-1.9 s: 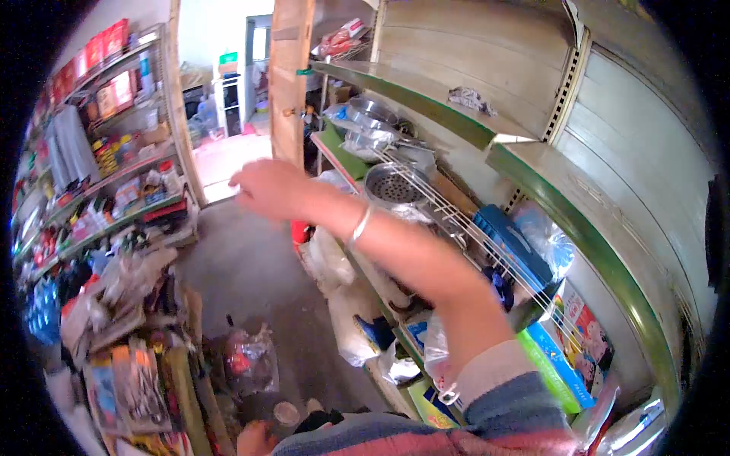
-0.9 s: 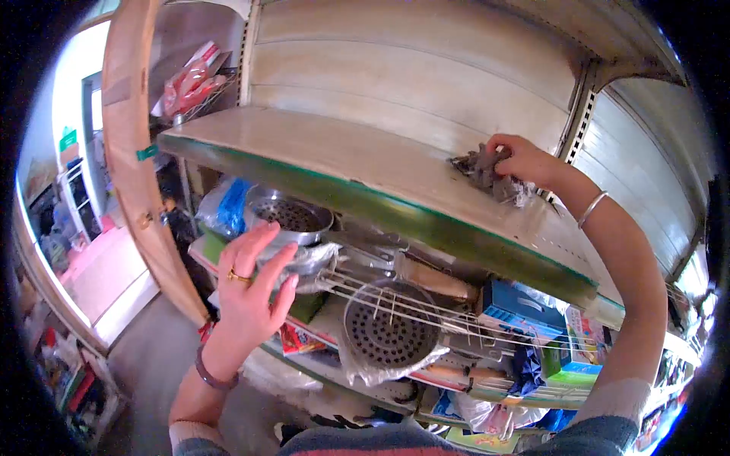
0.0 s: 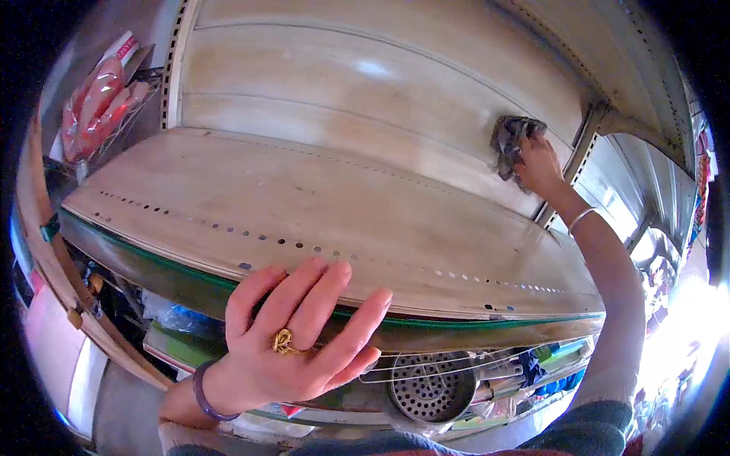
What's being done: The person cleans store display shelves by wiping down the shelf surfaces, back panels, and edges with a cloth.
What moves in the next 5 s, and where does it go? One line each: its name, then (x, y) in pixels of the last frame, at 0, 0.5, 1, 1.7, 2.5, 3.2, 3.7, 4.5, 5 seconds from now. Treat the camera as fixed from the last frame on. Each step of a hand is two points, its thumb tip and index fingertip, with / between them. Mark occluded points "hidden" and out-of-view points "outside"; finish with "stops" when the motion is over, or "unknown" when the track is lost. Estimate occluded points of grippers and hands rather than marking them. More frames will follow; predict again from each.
gray cleaning cloth: (513, 142) (439, 125) (338, 87) (329, 76) (526, 131) (332, 59) (604, 96) (489, 115) (562, 92)
left hand: (369, 349)/(369, 297) (375, 355)/(365, 301) (375, 333)/(383, 299) (375, 341)/(376, 299) (375, 355)/(356, 292) (379, 354)/(362, 300) (383, 352)/(368, 300) (381, 350)/(369, 298) (370, 355)/(345, 292)
right hand: (515, 163)/(516, 136) (459, 136)/(445, 118) (371, 91)/(355, 78) (358, 79)/(335, 65) (548, 139)/(551, 114) (360, 55)/(345, 36) (607, 101)/(617, 109) (522, 117)/(517, 101) (587, 95)/(589, 94)

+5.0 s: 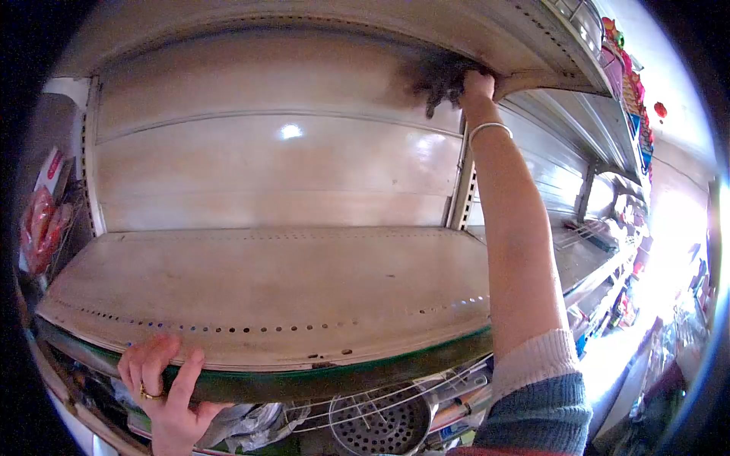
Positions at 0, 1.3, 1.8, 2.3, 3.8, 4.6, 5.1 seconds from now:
gray cleaning cloth: (446, 82) (520, 122) (602, 231) (467, 180) (492, 234) (473, 236) (453, 237)
left hand: (231, 405)/(188, 355) (222, 398)/(183, 351) (223, 402)/(182, 346) (222, 401)/(177, 347) (338, 387)/(304, 338) (323, 393)/(296, 348) (310, 399)/(290, 360)
right hand: (464, 74)/(469, 71) (528, 98)/(528, 94) (604, 191)/(597, 183) (489, 167)/(479, 149) (498, 227)/(483, 215) (484, 240)/(458, 236) (458, 239)/(445, 236)

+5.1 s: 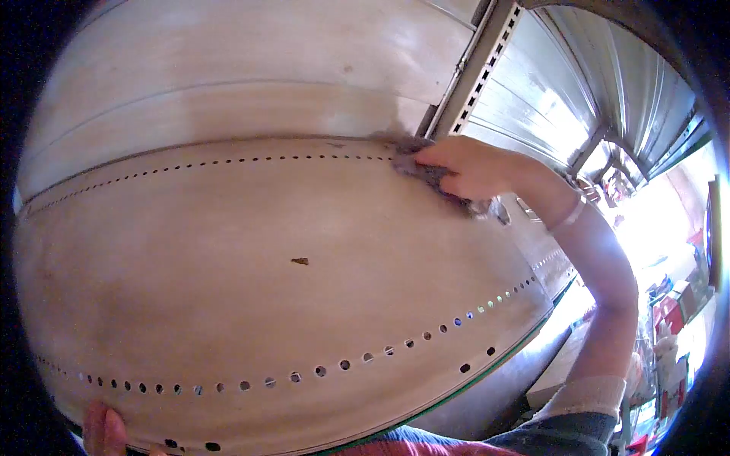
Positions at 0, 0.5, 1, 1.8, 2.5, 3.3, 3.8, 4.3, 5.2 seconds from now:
gray cleaning cloth: (431, 171) (416, 149) (391, 123) (216, 124) (198, 129) (176, 31) (371, 28) (381, 66) (382, 38)
left hand: outside/(153, 445) outside/(161, 446) outside/(162, 453) (163, 449)/(172, 451) outside/(163, 452) outside (169, 454)/outside outside outside/(160, 450)
right hand: (439, 177)/(419, 165) (413, 155)/(391, 147) (402, 145)/(378, 134) (238, 127)/(220, 124) (218, 132)/(203, 131) (197, 85)/(168, 55) (363, 84)/(351, 46) (385, 106)/(362, 73) (371, 66)/(377, 23)

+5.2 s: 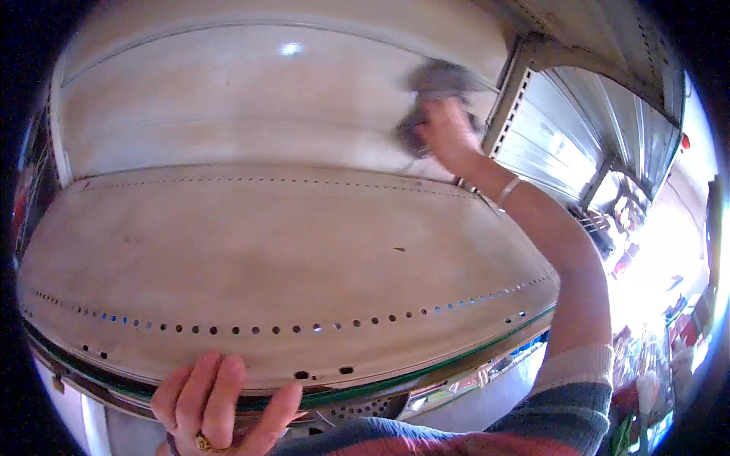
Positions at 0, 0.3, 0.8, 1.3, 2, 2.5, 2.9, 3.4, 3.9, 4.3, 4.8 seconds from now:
gray cleaning cloth: (436, 103) (484, 108) (171, 90) (274, 100) (71, 120) (190, 81) (86, 130) (77, 148) (65, 179) (123, 158) (131, 153)
left hand: (286, 409)/(284, 383) (282, 412)/(296, 395) (227, 434)/(212, 401) (60, 349)/(39, 313) (47, 348)/(40, 325) unknown
right hand: (427, 124)/(432, 91) (459, 125)/(469, 99) (205, 108)/(175, 91) (298, 124)/(284, 101) (84, 126)/(72, 114) (194, 105)/(189, 79) (101, 132)/(86, 121) (91, 147)/(81, 141) (77, 168)/(61, 172) (132, 169)/(128, 162) (141, 163)/(134, 152)

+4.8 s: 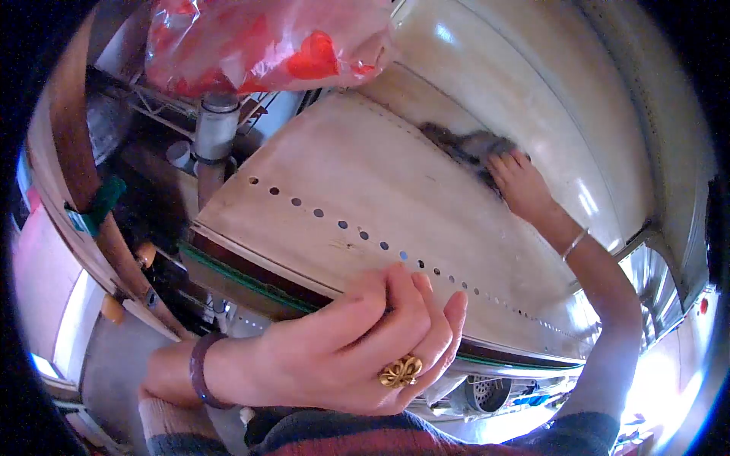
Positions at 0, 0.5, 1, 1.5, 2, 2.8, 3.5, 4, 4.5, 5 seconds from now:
gray cleaning cloth: (477, 150) (408, 107) (436, 124) (411, 105) (382, 95) (384, 90) (386, 97) (370, 90) (370, 93) (395, 102)
left hand: (413, 322)/(441, 302) (405, 327)/(428, 305) (407, 324)/(426, 303) (405, 329)/(421, 302) (409, 330)/(420, 300) (411, 320)/(426, 302) (408, 323)/(423, 303) stops
right hand: (492, 175)/(482, 154) (444, 137)/(431, 117) (453, 143)/(442, 131) (433, 126)/(421, 115) (414, 110)/(406, 104) (403, 102)/(400, 91) (421, 118)/(413, 107) (403, 110)/(398, 104) (412, 113)/(404, 106) (428, 126)/(421, 117)

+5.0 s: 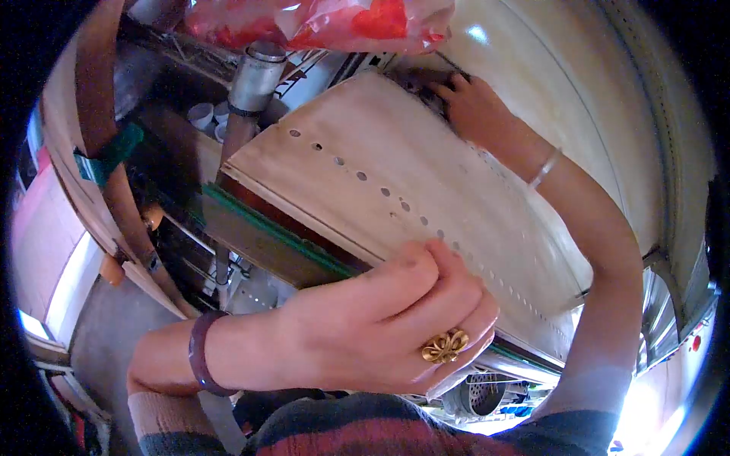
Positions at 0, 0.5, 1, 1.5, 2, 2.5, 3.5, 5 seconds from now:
gray cleaning cloth: (430, 90) (455, 104) (463, 111) (427, 87) (414, 81) (531, 186) (523, 174) (554, 227)
left hand: (435, 307)/(455, 288) (436, 302)/(457, 281) (412, 329)/(432, 311) (446, 303)/(466, 289) (439, 300)/(462, 287) (447, 304)/(469, 288) (446, 301)/(480, 282) (460, 313)/(475, 281)
right hand: (461, 118)/(454, 109) (478, 133)/(472, 125) (489, 132)/(479, 126) (469, 115)/(463, 114) (450, 95)/(449, 94) (537, 199)/(535, 185) (546, 204)/(540, 190) (563, 231)/(562, 225)

